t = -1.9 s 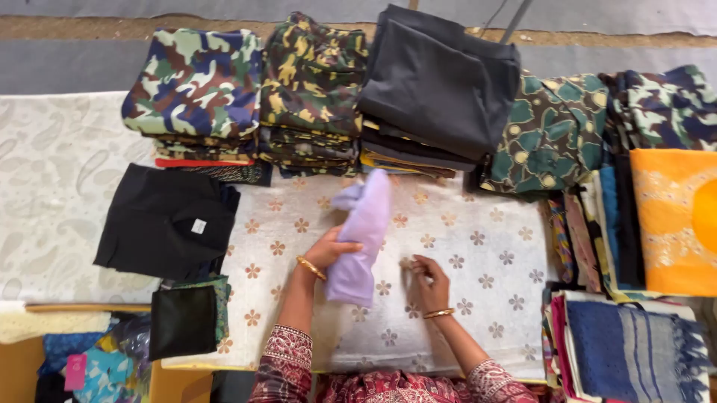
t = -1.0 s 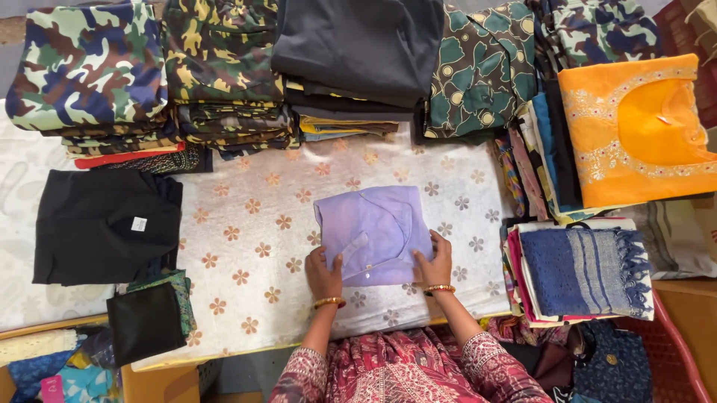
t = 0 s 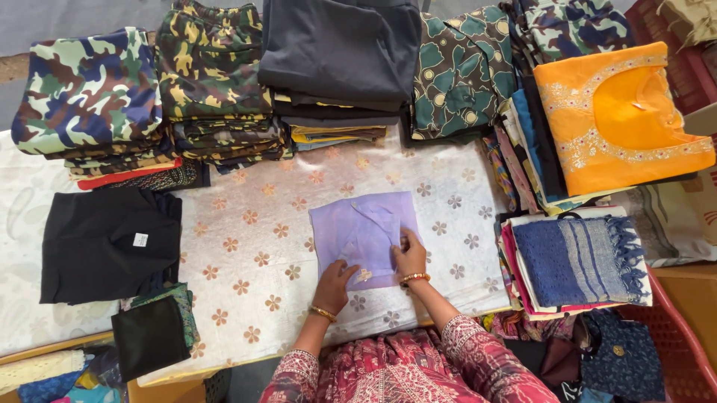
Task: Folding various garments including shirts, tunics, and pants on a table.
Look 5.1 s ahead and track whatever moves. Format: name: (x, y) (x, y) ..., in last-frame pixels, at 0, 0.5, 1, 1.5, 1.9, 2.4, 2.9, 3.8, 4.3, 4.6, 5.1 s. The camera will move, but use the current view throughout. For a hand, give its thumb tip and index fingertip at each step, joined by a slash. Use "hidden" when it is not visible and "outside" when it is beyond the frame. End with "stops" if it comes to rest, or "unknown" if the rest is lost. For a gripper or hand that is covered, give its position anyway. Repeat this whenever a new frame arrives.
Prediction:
lavender folded shirt: (364, 238) (368, 240) (369, 243) (368, 242) (367, 242) (365, 244) (368, 245) (373, 249) (399, 232) (413, 236) (411, 238)
left hand: (343, 281)/(357, 266) (371, 264)/(371, 242) (345, 272)/(336, 259) (336, 270)/(332, 271) (342, 275)/(334, 269) (342, 276)/(335, 270) (339, 278)/(332, 269) (347, 288)/(344, 256) (360, 264)/(353, 219) (374, 262)/(373, 224) (376, 268)/(380, 230)
right hand: (392, 248)/(403, 228) (387, 281)/(381, 269) (414, 258)/(419, 253) (408, 270)/(420, 251) (400, 258)/(422, 238) (410, 258)/(413, 261) (410, 267)/(420, 257) (413, 286)/(406, 245) (438, 276)/(445, 222) (446, 282)/(454, 234) (440, 283)/(448, 237)

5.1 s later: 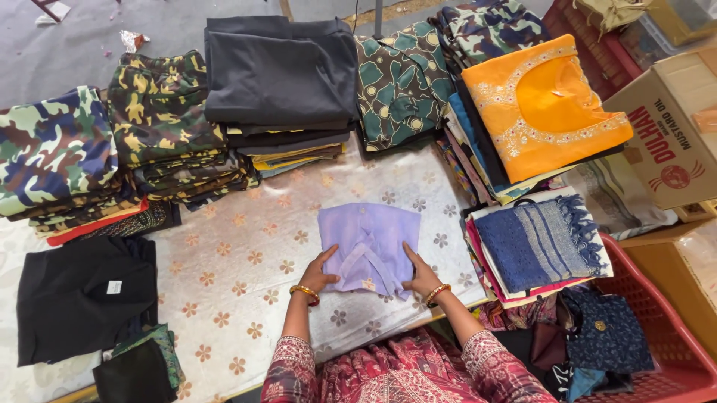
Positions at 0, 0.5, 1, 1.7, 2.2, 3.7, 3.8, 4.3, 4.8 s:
lavender folded shirt: (369, 246) (382, 237) (476, 141) (515, 105) (524, 91) stops
left hand: (339, 281)/(338, 243) (342, 261)/(352, 222) (396, 138)/(433, 92) (452, 76)/(477, 31) (510, 107)/(529, 60) (496, 137)/(501, 138) (500, 134)/(504, 132) (497, 131)/(507, 127) (491, 140)/(499, 133)
right hand: (403, 286)/(404, 239) (406, 285)/(417, 236) (469, 219)/(518, 175) (493, 161)/(549, 132) (506, 125)/(536, 83) (511, 156)/(522, 123) (507, 159)/(518, 121) (516, 149)/(519, 119) (514, 167)/(516, 164)

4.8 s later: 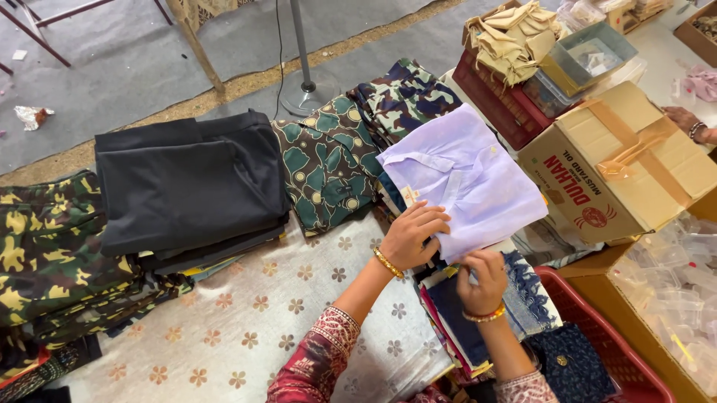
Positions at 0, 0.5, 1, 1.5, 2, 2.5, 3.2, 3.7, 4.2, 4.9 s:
lavender folded shirt: (460, 180) (460, 179) (453, 177) (457, 178) (456, 181) (467, 172) (465, 173) (474, 173) (459, 172) (455, 177)
left hand: (437, 239)/(444, 232) (435, 245)/(444, 243) (445, 278)/(457, 254) (417, 269)/(428, 266) (385, 318)/(386, 314) (367, 322)/(371, 319) (398, 202)/(401, 159) (404, 171)/(411, 168) (407, 152)/(418, 146) (479, 142)/(489, 107)
right hand: (464, 256)/(467, 255) (449, 251)/(451, 236) (502, 210)/(508, 195) (408, 209)/(410, 177) (403, 220)/(407, 181) (418, 229)/(419, 191) (462, 231)/(443, 204) (447, 240)/(447, 212) (505, 209)/(501, 193) (521, 178)/(530, 163)

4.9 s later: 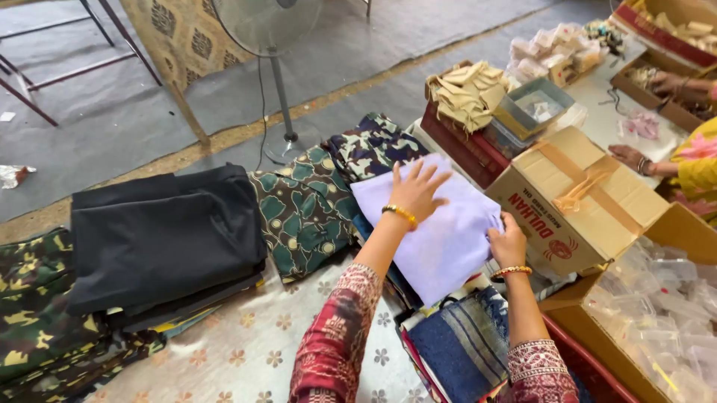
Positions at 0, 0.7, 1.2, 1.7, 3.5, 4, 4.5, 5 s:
lavender folded shirt: (431, 227) (429, 223) (442, 233) (453, 251) stops
navy leaf-print tunic: (577, 386) (577, 386) (577, 386) (577, 386) (577, 386) (577, 386) (577, 386) outside
left hand: (446, 197)/(452, 165) (413, 245)/(410, 228) (327, 369)/(324, 352) outside outside outside outside outside
right hand: (493, 227)/(500, 212) (472, 201)/(479, 190) (458, 253)/(460, 237) outside unknown

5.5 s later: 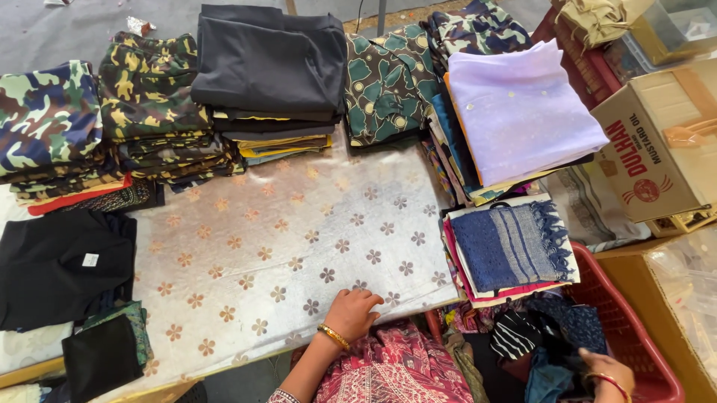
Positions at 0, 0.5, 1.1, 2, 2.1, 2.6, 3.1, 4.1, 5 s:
navy leaf-print tunic: (569, 330) (633, 328) (261, 367) (232, 270) (219, 253) (231, 239) (291, 225) (276, 205) (268, 158)
left hand: (378, 315)/(380, 303) (415, 305)/(421, 287) (361, 289)/(382, 281) (210, 239)/(206, 254) (146, 256)/(148, 278) (136, 308)/(135, 306) (208, 253)/(197, 249) (264, 260)/(263, 255) (182, 239)/(181, 231)
right hand: (578, 351)/(586, 354) (670, 332)/(696, 330) (394, 354)/(422, 306) (366, 241)/(367, 212) (400, 208)/(404, 190) (506, 142)/(503, 130) (364, 184)/(362, 160) (411, 248)/(400, 232) (436, 150)/(439, 154)

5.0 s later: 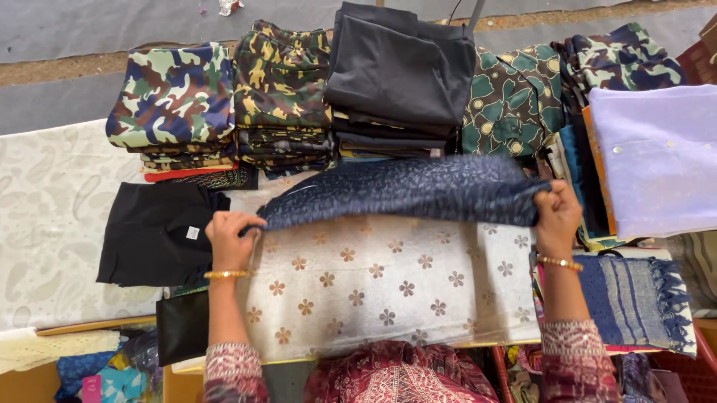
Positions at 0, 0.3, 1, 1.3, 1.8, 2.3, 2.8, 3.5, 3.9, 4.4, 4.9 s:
navy leaf-print tunic: (403, 193) (385, 220) (376, 241) (377, 241) (385, 244) (382, 245) (378, 242) (368, 239) (368, 237) (377, 235) (377, 235)
left hand: (261, 231)/(263, 224) (272, 277)/(280, 271) (275, 302)/(277, 296) (277, 290)/(269, 276) (283, 292)/(271, 305) (271, 287)/(263, 287) (273, 252)/(258, 233) (316, 284)/(303, 263) (315, 281)/(302, 260) (404, 285)/(407, 259) (375, 273)/(369, 248)
right hand: (539, 189)/(542, 194) (494, 248)/(497, 246) (475, 250)/(479, 250) (463, 248)/(474, 235) (470, 266)/(483, 257) (470, 272)/(478, 252) (418, 275)/(425, 248) (446, 220)/(445, 212) (462, 274)/(458, 269) (417, 278)/(421, 250) (422, 265)/(424, 243)

